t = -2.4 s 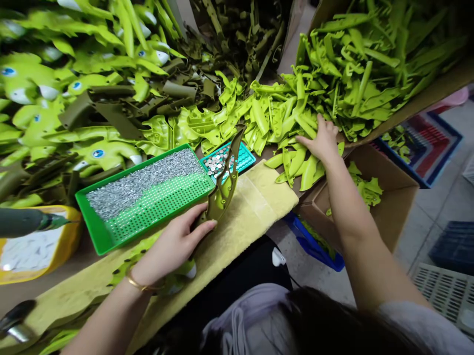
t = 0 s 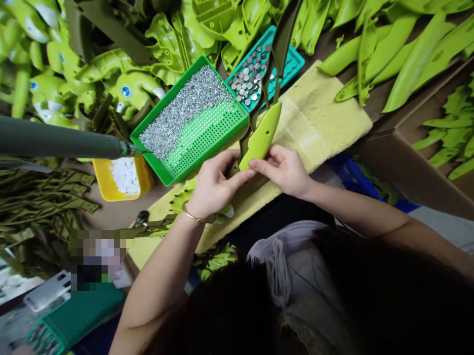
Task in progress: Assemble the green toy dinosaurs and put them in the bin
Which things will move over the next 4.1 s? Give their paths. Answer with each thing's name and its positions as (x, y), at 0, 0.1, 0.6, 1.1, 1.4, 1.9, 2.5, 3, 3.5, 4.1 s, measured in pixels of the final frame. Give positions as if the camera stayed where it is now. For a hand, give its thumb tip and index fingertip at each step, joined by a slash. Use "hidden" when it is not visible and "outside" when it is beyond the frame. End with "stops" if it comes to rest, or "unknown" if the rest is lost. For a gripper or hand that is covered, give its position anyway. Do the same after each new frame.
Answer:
green toy dinosaur bow with olive frame: (204, 202) (205, 203) (235, 193) (223, 208) (222, 208) (228, 211) (194, 206) (189, 201) (189, 201) (184, 202)
curved lime-green plastic cover: (261, 135) (262, 142) (265, 130) (270, 115) (269, 117) (266, 125) (258, 173) (245, 165) (244, 165) (247, 162)
gray electric screwdriver: (52, 140) (52, 140) (52, 140) (52, 140) (52, 140) (52, 140) outside outside outside (317, 48)
left hand: (259, 171)/(247, 162) (257, 174)/(247, 164) (310, 136)/(278, 140) (269, 152)/(259, 153) (265, 155)/(255, 161) (275, 166)/(256, 163) (243, 193)/(242, 174) (234, 185)/(231, 173) stops
right hand: (248, 164)/(250, 158) (250, 165)/(254, 162) (279, 133)/(303, 150) (240, 171)/(256, 180) (248, 161)/(255, 174) (252, 163)/(263, 175) unknown

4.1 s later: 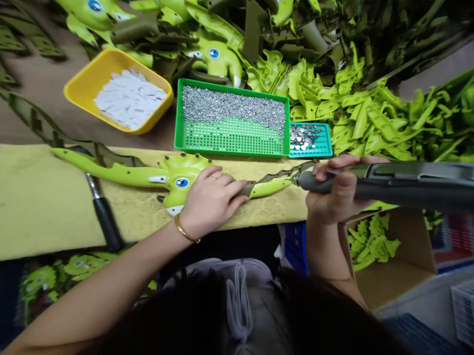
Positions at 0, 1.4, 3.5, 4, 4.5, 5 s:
gray electric screwdriver: (393, 184) (354, 114) hidden hidden (323, 222) (338, 141)
left hand: (247, 196)/(246, 186) (247, 195)/(245, 184) (249, 193)/(252, 199) (251, 193)/(252, 199) (252, 195)/(245, 183) (249, 195)/(238, 190)
right hand: (349, 175)/(371, 162) (303, 119)/(325, 104) unknown

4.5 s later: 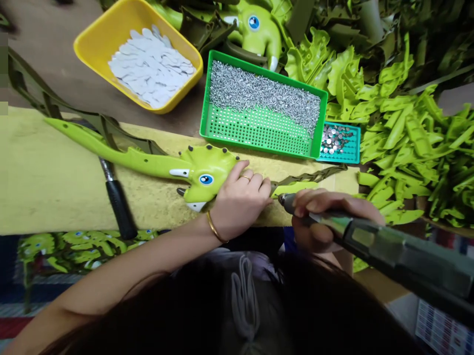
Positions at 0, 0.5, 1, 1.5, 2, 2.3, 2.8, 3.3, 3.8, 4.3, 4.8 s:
green toy dinosaur bow with olive frame: (211, 176) (211, 174) (210, 171) (224, 170) (217, 169) (211, 168) (212, 168) (213, 168) (216, 171) stops
gray electric screwdriver: (385, 251) (445, 167) (425, 132) (407, 139) (407, 141) (466, 152) (447, 178) (391, 128) (341, 84) hidden hidden
left hand: (274, 196)/(268, 181) (271, 195)/(260, 189) (264, 192)/(266, 183) (273, 194)/(277, 182) (270, 194)/(274, 182) (268, 192)/(267, 181) (268, 192)/(267, 180) (269, 192)/(267, 180) (187, 194)/(179, 181) (202, 188)/(190, 186) (202, 191)/(190, 186)
right hand: (308, 231)/(354, 206) (392, 168)/(447, 143) (350, 124)/(360, 126) (343, 128)/(362, 125) (344, 131)/(363, 127) (381, 137)/(405, 127) (351, 180)/(375, 156) unknown

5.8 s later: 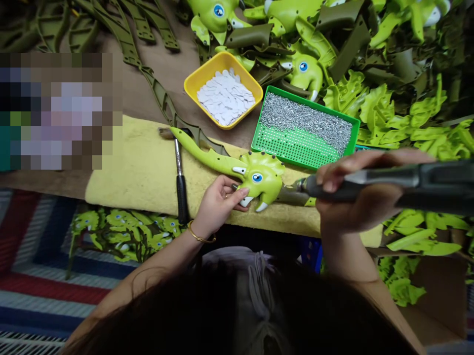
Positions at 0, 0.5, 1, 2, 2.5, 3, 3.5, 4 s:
gray electric screwdriver: (396, 185) (376, 112) (362, 110) (378, 153) (390, 187) (377, 89) (395, 154) (384, 161)
left hand: (253, 191)/(238, 186) (251, 189)/(238, 187) (251, 188)/(238, 187) (253, 190)/(239, 187) (254, 193)/(240, 188) (255, 204)/(246, 186) (257, 208)/(246, 194) (255, 210)/(244, 190)
right hand: (368, 183)/(385, 158) (311, 123)/(325, 112) (296, 118)/(305, 116) unknown

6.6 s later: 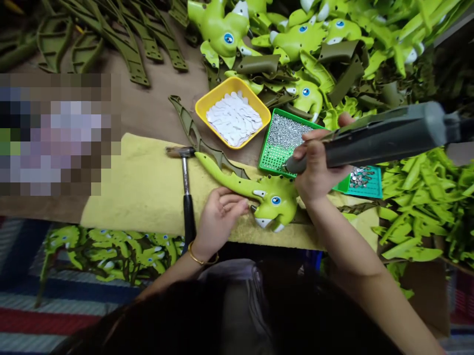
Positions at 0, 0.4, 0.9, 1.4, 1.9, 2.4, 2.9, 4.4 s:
green toy dinosaur bow with olive frame: (276, 199) (278, 199) (280, 208) (290, 207) (290, 207) (275, 211) (283, 212) (279, 211)
gray electric screwdriver: (370, 141) (382, 143) (380, 136) (379, 130) (357, 139) (365, 154) (376, 177) hidden
left hand: (249, 200)/(234, 191) (248, 185)/(236, 178) (258, 192)/(243, 185) (254, 190)/(238, 181) (251, 185)/(238, 176) (252, 188)/(240, 179) (253, 191)/(240, 182) (234, 183)/(224, 182)
right hand: (319, 141)/(345, 122) (321, 152)/(358, 116) unknown

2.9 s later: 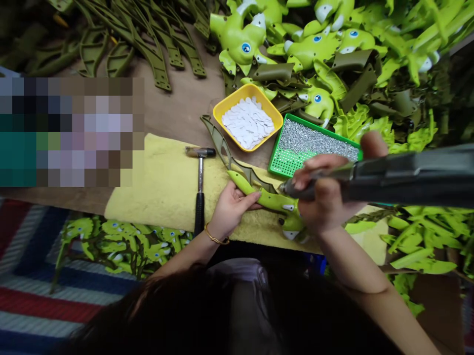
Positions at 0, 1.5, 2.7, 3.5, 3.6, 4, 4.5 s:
green toy dinosaur bow with olive frame: (292, 213) (289, 213) (80, 276) (148, 208) (149, 207) (152, 210) (132, 214)
curved lime-green plastic cover: hidden hidden (187, 154) (138, 47) (141, 58) (150, 72) (118, 81)
gray electric screwdriver: (389, 180) hidden (410, 92) stops
small white plastic tab: hidden hidden hidden (167, 231) (169, 228) (164, 243) hidden
left hand: (264, 192)/(251, 183) (246, 184)/(236, 183) (58, 319)/(20, 302) (145, 260)/(155, 238) (150, 259)/(159, 240) (153, 263)/(160, 239) (141, 265)/(161, 241)

